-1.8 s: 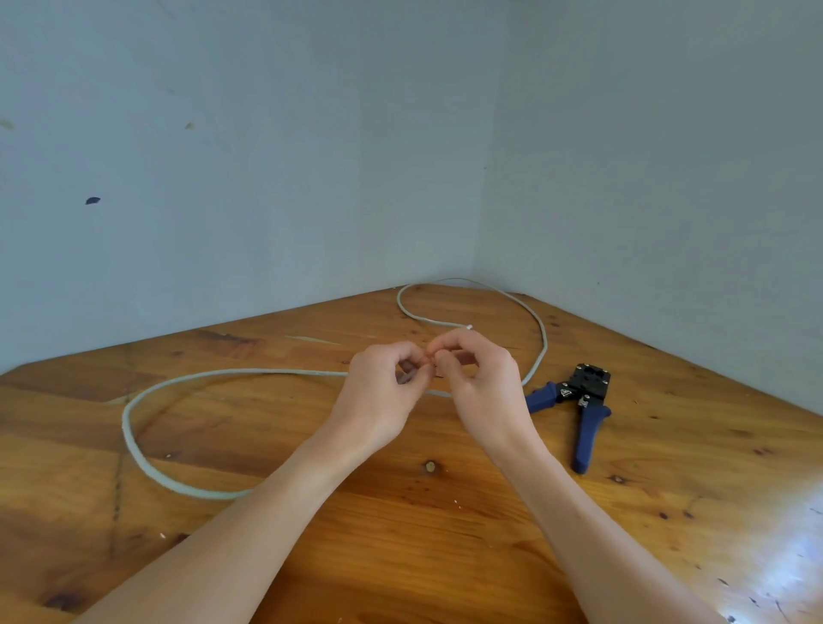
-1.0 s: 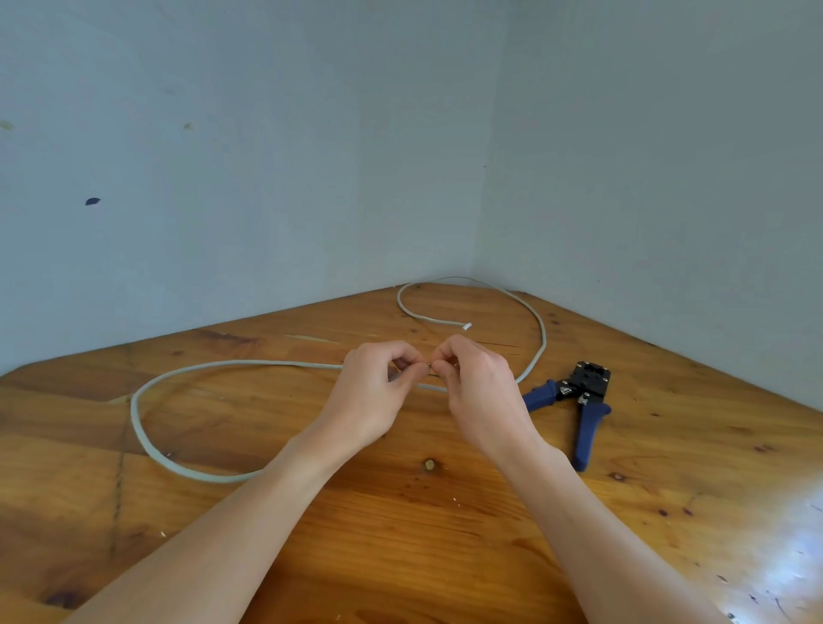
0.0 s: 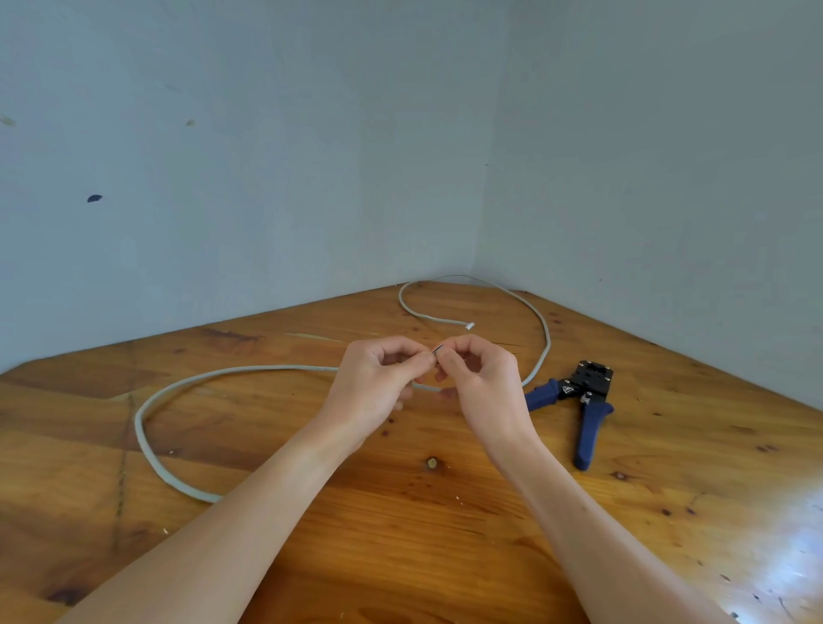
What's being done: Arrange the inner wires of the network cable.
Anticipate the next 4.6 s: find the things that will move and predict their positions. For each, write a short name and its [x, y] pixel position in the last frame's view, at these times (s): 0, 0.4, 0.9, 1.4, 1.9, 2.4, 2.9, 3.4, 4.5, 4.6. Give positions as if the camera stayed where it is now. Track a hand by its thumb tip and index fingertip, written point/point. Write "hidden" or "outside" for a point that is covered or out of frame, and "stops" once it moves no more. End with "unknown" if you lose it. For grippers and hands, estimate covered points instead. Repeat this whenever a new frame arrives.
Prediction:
left hand: [434, 352]/[441, 362] [432, 357]/[440, 365] [431, 365]/[436, 366] [431, 343]/[437, 357] [426, 333]/[431, 356] [424, 333]/[432, 356] [429, 340]/[444, 357] [434, 346]/[445, 353] [432, 367]/[439, 374] [430, 367]/[437, 374]
right hand: [443, 349]/[433, 354] [442, 352]/[433, 352] [440, 361]/[435, 365] [458, 338]/[440, 335] [442, 339]/[431, 338] [443, 338]/[434, 340] [444, 341]/[435, 343] [446, 342]/[436, 343] [435, 358]/[427, 359] [437, 360]/[429, 364]

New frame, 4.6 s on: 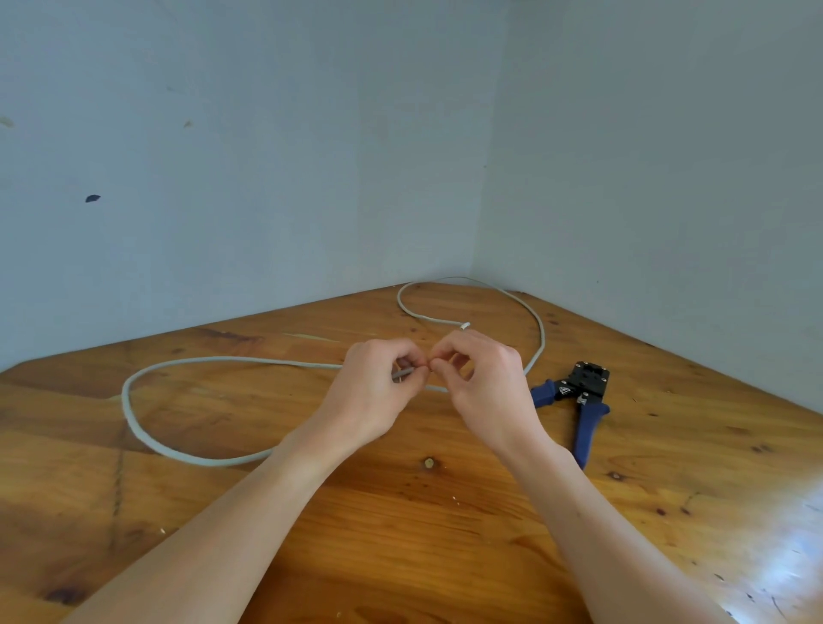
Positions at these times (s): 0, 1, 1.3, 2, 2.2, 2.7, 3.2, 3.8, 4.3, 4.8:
left hand: [427, 367]/[434, 374] [429, 361]/[439, 368] [431, 354]/[437, 367] [431, 361]/[436, 365] [426, 352]/[434, 360] [418, 337]/[426, 344] [424, 345]/[434, 353] [422, 344]/[429, 357] [425, 367]/[433, 371] [429, 373]/[437, 372]
right hand: [434, 360]/[426, 364] [443, 354]/[436, 364] [452, 342]/[430, 358] [448, 353]/[442, 361] [452, 342]/[439, 349] [434, 349]/[426, 345] [439, 345]/[429, 347] [436, 349]/[431, 338] [435, 364]/[428, 367] [434, 367]/[438, 371]

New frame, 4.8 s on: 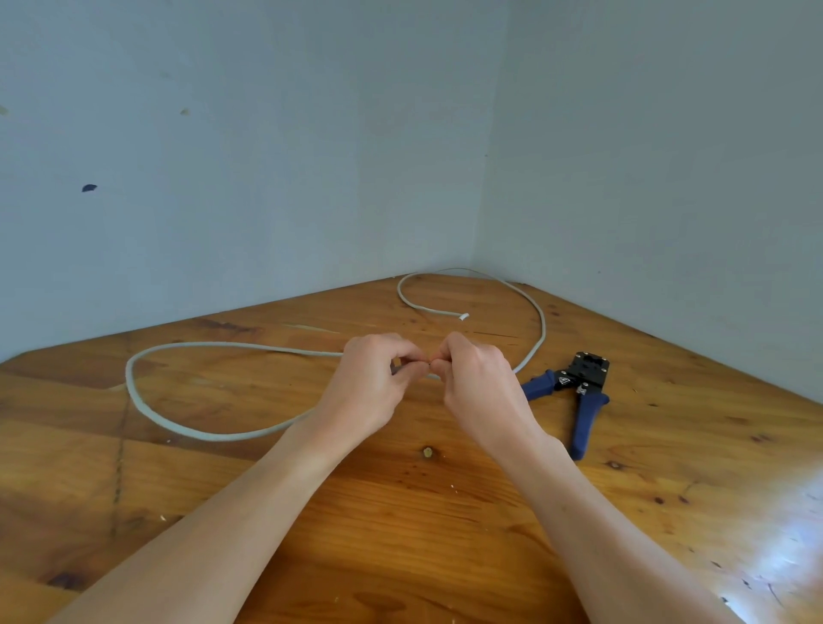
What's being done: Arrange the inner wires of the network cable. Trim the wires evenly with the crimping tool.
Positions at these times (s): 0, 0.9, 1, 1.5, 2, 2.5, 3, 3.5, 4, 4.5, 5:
gray network cable: [319, 352] [320, 351] [322, 350] [321, 364] [317, 359] [319, 358] [329, 359] [345, 358] [355, 356] [346, 357] [343, 366]
blue-handled crimping tool: [579, 383] [579, 383] [579, 383] [579, 383] [579, 383] [579, 383] [579, 383] [585, 383] [582, 375] [505, 339] [489, 310]
left hand: [428, 363]/[435, 362] [433, 361]/[440, 370] [432, 356]/[440, 367] [424, 330]/[435, 341] [424, 346]/[433, 353] [439, 363]/[446, 364] [462, 351]/[471, 358] [495, 363]/[503, 372] [502, 371]/[509, 378] [488, 351]/[494, 365] [467, 319]/[478, 337]
right hand: [433, 357]/[437, 361] [442, 353]/[438, 367] [442, 351]/[435, 364] [438, 335]/[428, 336] [435, 349]/[427, 349] [451, 362]/[448, 367] [475, 349]/[464, 355] [550, 405]/[535, 356] [568, 393]/[557, 353] [505, 382]/[491, 334] [500, 336]/[514, 321]

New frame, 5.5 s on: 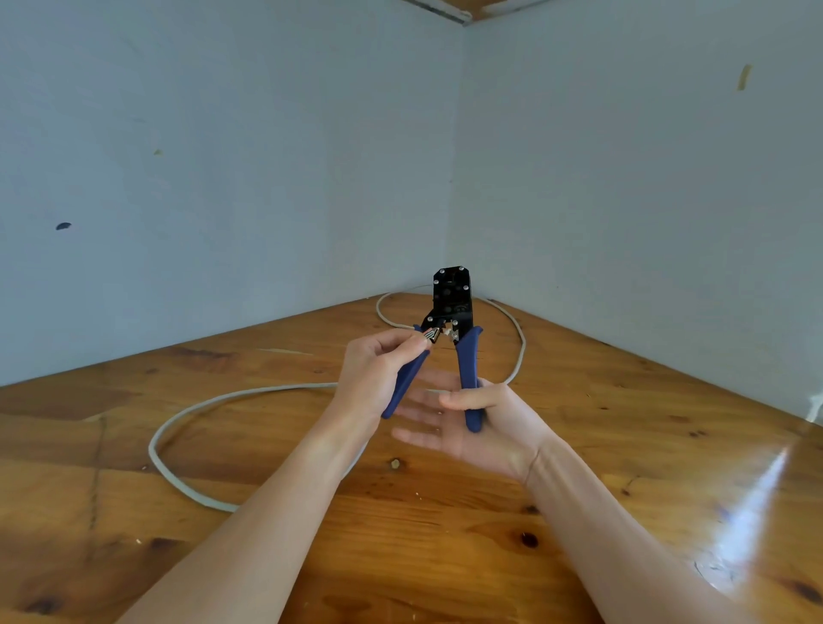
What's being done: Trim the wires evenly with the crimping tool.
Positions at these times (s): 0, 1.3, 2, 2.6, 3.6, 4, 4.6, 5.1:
blue-handled crimping tool: [447, 328] [426, 340] [424, 345] [422, 348] [422, 351] [421, 351] [430, 355] [428, 358]
left hand: [424, 333]/[435, 347] [412, 341]/[417, 347] [412, 345]/[419, 353] [415, 347]/[424, 360] [414, 350]/[425, 359] [415, 353]/[424, 362] [420, 356]/[426, 373] [419, 359]/[429, 373]
right hand: [427, 402]/[399, 370] [428, 404]/[419, 384] [425, 406]/[421, 386] [414, 396]/[419, 390] [418, 395]/[422, 391] [421, 395]/[422, 394] [430, 410]/[431, 395] [433, 406]/[435, 399]

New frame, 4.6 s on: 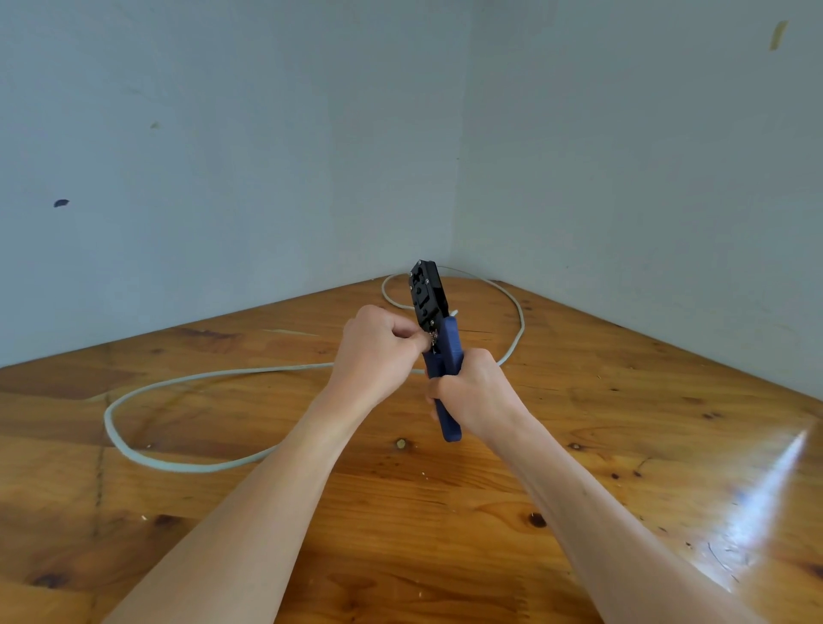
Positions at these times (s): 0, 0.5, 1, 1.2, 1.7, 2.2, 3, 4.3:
blue-handled crimping tool: [437, 333] [435, 337] [435, 344] [435, 346] [437, 342] [455, 331] [463, 327] [437, 333]
left hand: [426, 335]/[433, 352] [426, 339]/[436, 352] [424, 343]/[437, 351] [423, 345]/[434, 353] [427, 346]/[436, 347] [434, 332]/[443, 338] [434, 334]/[445, 342] [420, 338]/[432, 346]
right hand: [437, 391]/[438, 375] [440, 386]/[442, 379] [438, 390]/[441, 381] [436, 394]/[438, 384] [425, 383]/[429, 371] [431, 357]/[426, 356] [436, 341]/[426, 342] [435, 390]/[414, 362]

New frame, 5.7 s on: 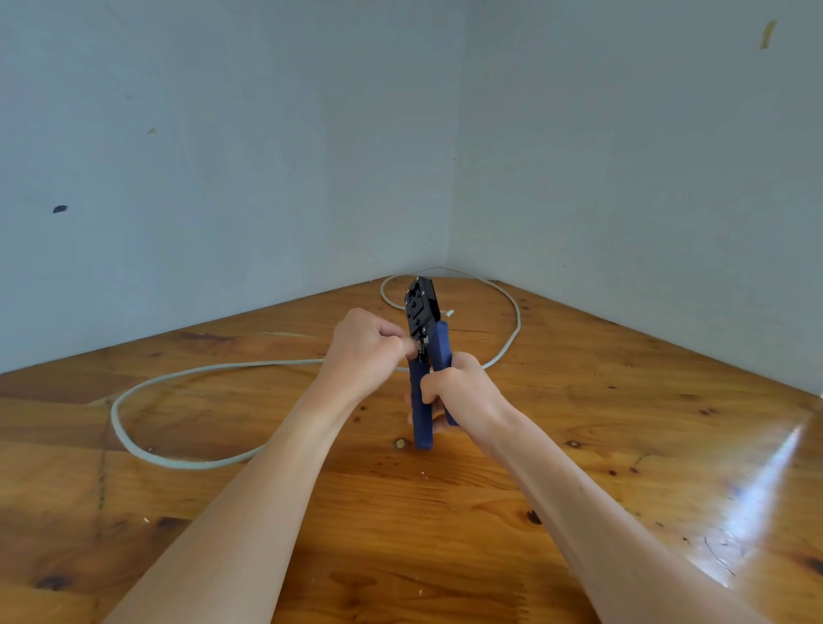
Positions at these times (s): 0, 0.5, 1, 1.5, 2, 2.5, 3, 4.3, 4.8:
blue-handled crimping tool: [427, 342] [425, 345] [425, 345] [427, 339] [432, 339] [436, 338] [430, 335] [434, 323] [507, 333]
left hand: [413, 345]/[425, 347] [411, 348]/[419, 354] [410, 348]/[418, 353] [417, 348]/[409, 355] [412, 346]/[405, 346] [412, 338]/[405, 334] [406, 338]/[396, 335] [417, 326]/[428, 332] [413, 331]/[424, 336]
right hand: [425, 391]/[420, 372] [423, 394]/[421, 374] [421, 394]/[424, 373] [429, 386]/[426, 371] [426, 389]/[426, 377] [422, 380]/[422, 370] [420, 378]/[422, 369] [421, 369]/[409, 355] [494, 368]/[513, 318]

